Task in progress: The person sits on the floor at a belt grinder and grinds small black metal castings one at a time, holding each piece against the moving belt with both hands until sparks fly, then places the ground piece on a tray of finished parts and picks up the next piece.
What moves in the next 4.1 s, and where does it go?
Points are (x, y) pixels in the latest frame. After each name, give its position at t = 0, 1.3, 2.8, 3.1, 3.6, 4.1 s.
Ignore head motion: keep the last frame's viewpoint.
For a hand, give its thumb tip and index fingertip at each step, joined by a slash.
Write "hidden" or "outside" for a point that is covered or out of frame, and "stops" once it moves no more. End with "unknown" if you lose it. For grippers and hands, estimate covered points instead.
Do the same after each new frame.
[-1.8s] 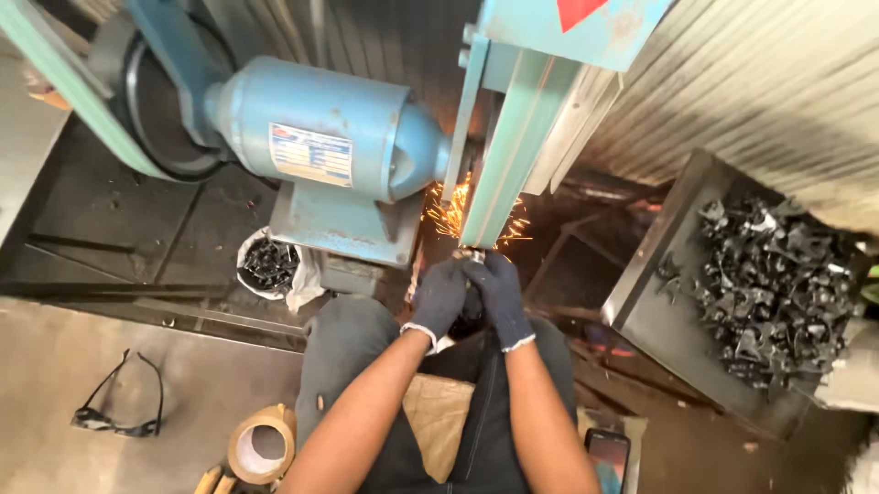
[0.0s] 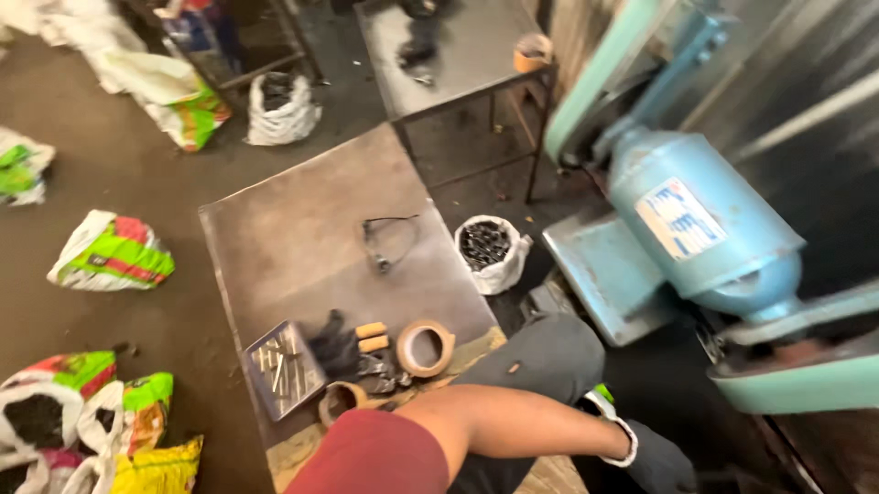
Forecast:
small black forked metal casting: hidden (654, 386) (655, 387) (646, 371) (670, 390) (636, 367)
left hand: outside (639, 378)/(617, 376) (649, 387)/(638, 384) (641, 363)/(621, 367) (663, 385)/(651, 384) (636, 358)/(622, 353)
right hand: (766, 459)/(795, 467) (660, 398)/(652, 397) (655, 403)/(655, 401) (649, 384)/(645, 381) (668, 402)/(663, 397) (638, 373)/(635, 372)

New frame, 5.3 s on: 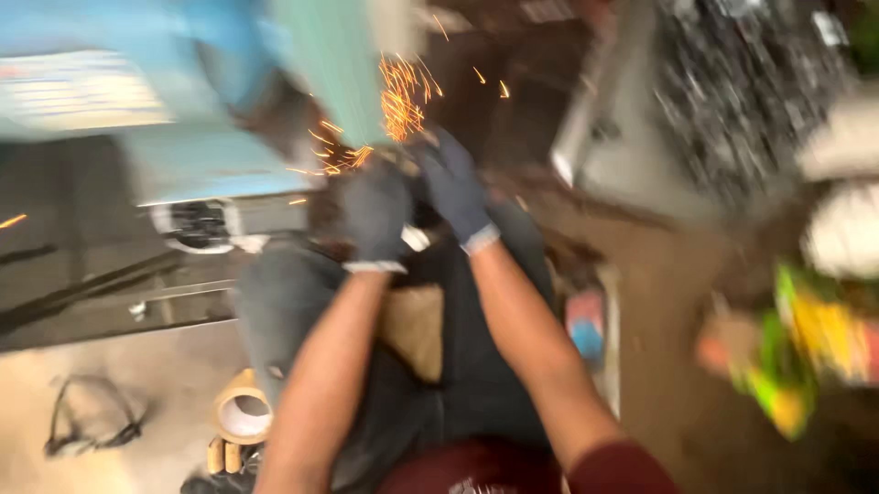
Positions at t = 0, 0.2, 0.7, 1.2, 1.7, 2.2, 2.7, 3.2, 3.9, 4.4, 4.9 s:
small black forked metal casting: (396, 154) (378, 145) (372, 220) (408, 220) (390, 152) (398, 161) (408, 187) (399, 146) hidden hidden hidden
small black forked metal casting: (604, 130) (604, 130) (604, 130) (604, 130) (604, 130) (604, 130) (604, 130) (604, 130) (604, 130) (568, 141) (530, 153)
left hand: (383, 168)/(379, 173) (377, 157)/(366, 164) (361, 222)/(356, 229) (396, 228)/(412, 225) (399, 172)/(382, 155) (385, 170)/(379, 174) (393, 192)/(403, 201) (389, 161)/(398, 163) (405, 166)/(421, 156) (413, 207)/(407, 191) (457, 223)/(450, 217)
right hand: (416, 146)/(409, 132) (404, 146)/(398, 129) (377, 239)/(387, 211) (406, 262)/(394, 212) (386, 157)/(375, 149) (393, 181)/(383, 155) (407, 217)/(391, 179) (396, 161)/(382, 149) (423, 123)/(423, 111) (598, 123)/(619, 125) (539, 155)/(558, 119)

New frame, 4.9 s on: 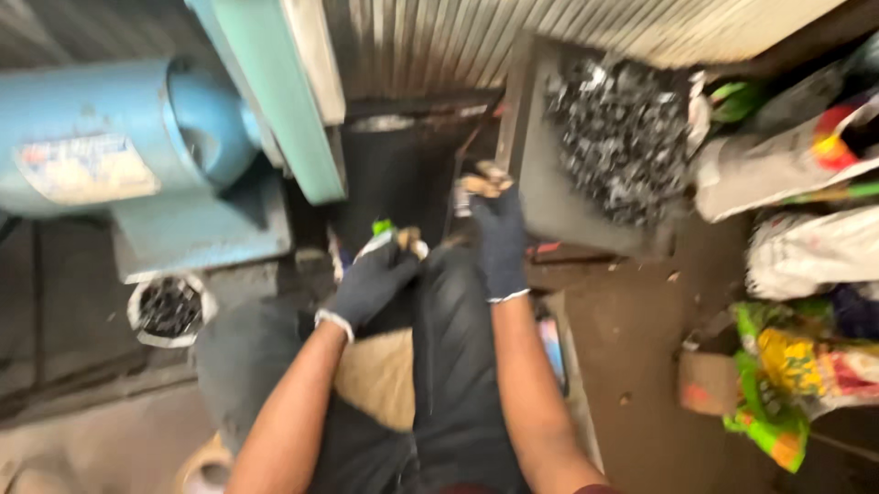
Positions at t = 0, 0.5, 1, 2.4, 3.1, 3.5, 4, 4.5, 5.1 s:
small black forked metal casting: (466, 198) (367, 235) (330, 219) (390, 224) (340, 213) (355, 216) (361, 228) (363, 230) (344, 215)
left hand: (414, 265)/(408, 263) (366, 260)/(345, 233) (323, 226)/(321, 237) (382, 232)/(368, 239) (333, 217)/(341, 223) (348, 220)/(349, 233) (357, 236)/(351, 219) (350, 250)/(341, 246) (338, 225)/(335, 237)
right hand: (473, 199)/(483, 169) (378, 249)/(367, 242) (344, 223)/(340, 226) (398, 224)/(399, 206) (356, 215)/(355, 216) (368, 221)/(365, 225) (371, 240)/(380, 237) (372, 235)/(363, 233) (354, 215)/(352, 220)

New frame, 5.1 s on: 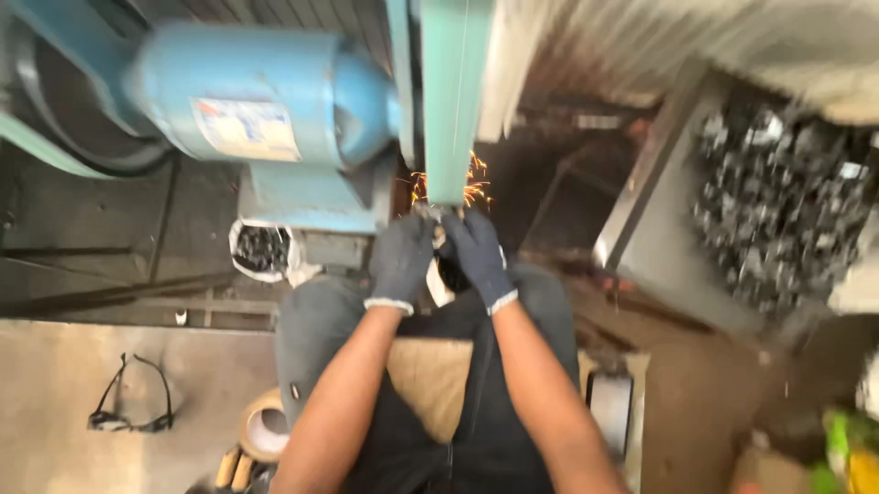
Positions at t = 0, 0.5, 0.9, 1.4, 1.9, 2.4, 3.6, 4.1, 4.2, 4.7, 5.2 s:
small black forked metal casting: (439, 213) (454, 210) (475, 209) (459, 273) (440, 216) (455, 236) (457, 216) hidden hidden hidden hidden
left hand: (430, 221)/(424, 230) (456, 216)/(452, 226) (470, 221)/(465, 225) (456, 275)/(458, 274) (425, 226)/(432, 234) (444, 247)/(440, 248) (442, 224)/(447, 217) (453, 237)/(451, 244) (459, 230)/(463, 228) (431, 243)/(424, 249) (481, 293)/(471, 279)
right hand: (450, 217)/(446, 220) (473, 210)/(469, 213) (487, 222)/(484, 212) (452, 294)/(447, 258) (432, 236)/(428, 231) (452, 255)/(450, 224) (447, 237)/(442, 217) (470, 232)/(473, 211) (474, 211)/(476, 194) (526, 223)/(538, 210) (683, 274)/(727, 269)

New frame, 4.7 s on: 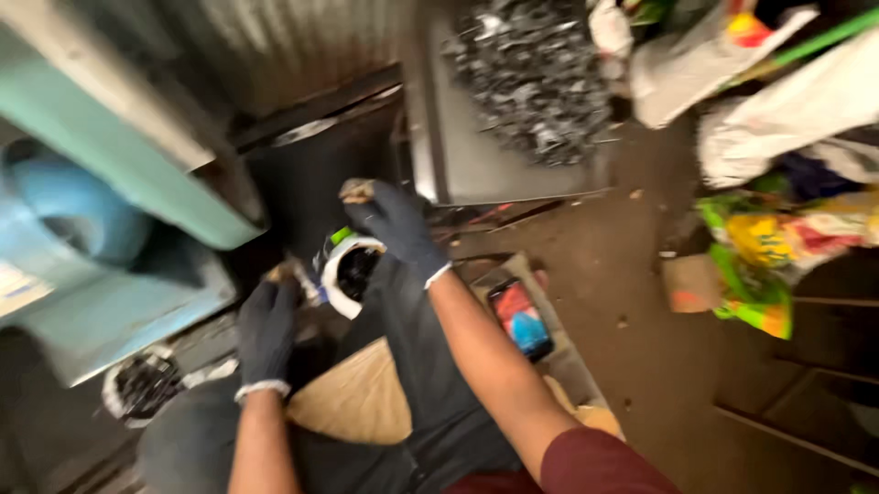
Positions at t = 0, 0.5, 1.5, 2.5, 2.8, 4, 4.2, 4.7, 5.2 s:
small black forked metal casting: hidden hidden hidden (521, 164) (505, 174) (323, 280) (306, 267) (298, 238) (326, 247)
left hand: (293, 276)/(296, 284) (365, 287)/(354, 282) (388, 314)/(377, 308) (381, 347)/(379, 326) (390, 335)/(377, 318) (318, 307)/(294, 283) (294, 275)/(285, 286) (290, 246)/(296, 260) (319, 262)/(313, 278)
right hand: (366, 205)/(370, 187) (516, 165)/(542, 141) (471, 187)/(471, 174) (524, 169)/(548, 145) (498, 179)/(513, 146) (343, 286)/(336, 283) (310, 262)/(310, 258) (311, 235)/(311, 235) (335, 255)/(329, 247)

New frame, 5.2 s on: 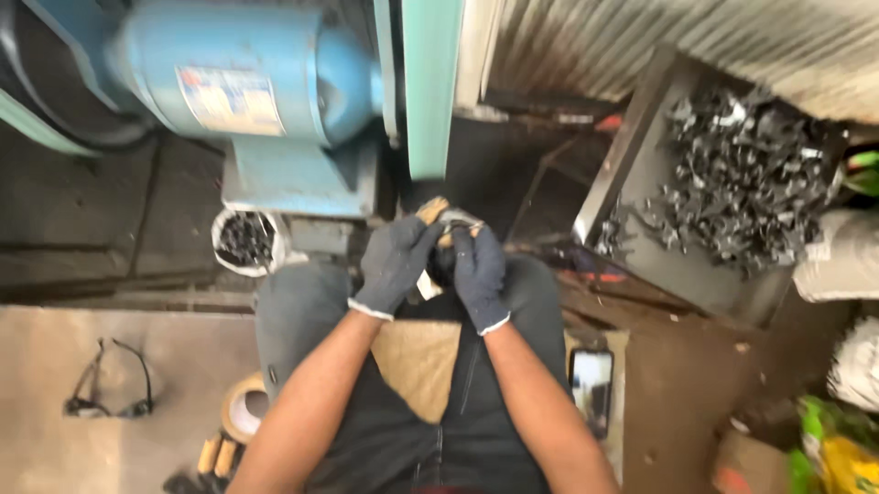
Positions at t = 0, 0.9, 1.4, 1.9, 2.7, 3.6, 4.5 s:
small black forked metal casting: (457, 218) (439, 220) (426, 197) (444, 189) (440, 217) (424, 192) (464, 204)
left hand: (445, 226)/(428, 236) (433, 220)/(428, 210) (414, 199)/(415, 212) (438, 190)/(435, 203) (424, 235)/(418, 218) (422, 201)/(416, 212) (451, 210)/(445, 210)
right hand: (461, 229)/(458, 220) (446, 231)/(450, 231) (435, 204)/(431, 204) (453, 202)/(452, 201) (438, 227)/(431, 224) (440, 199)/(439, 195) (465, 218)/(468, 199)

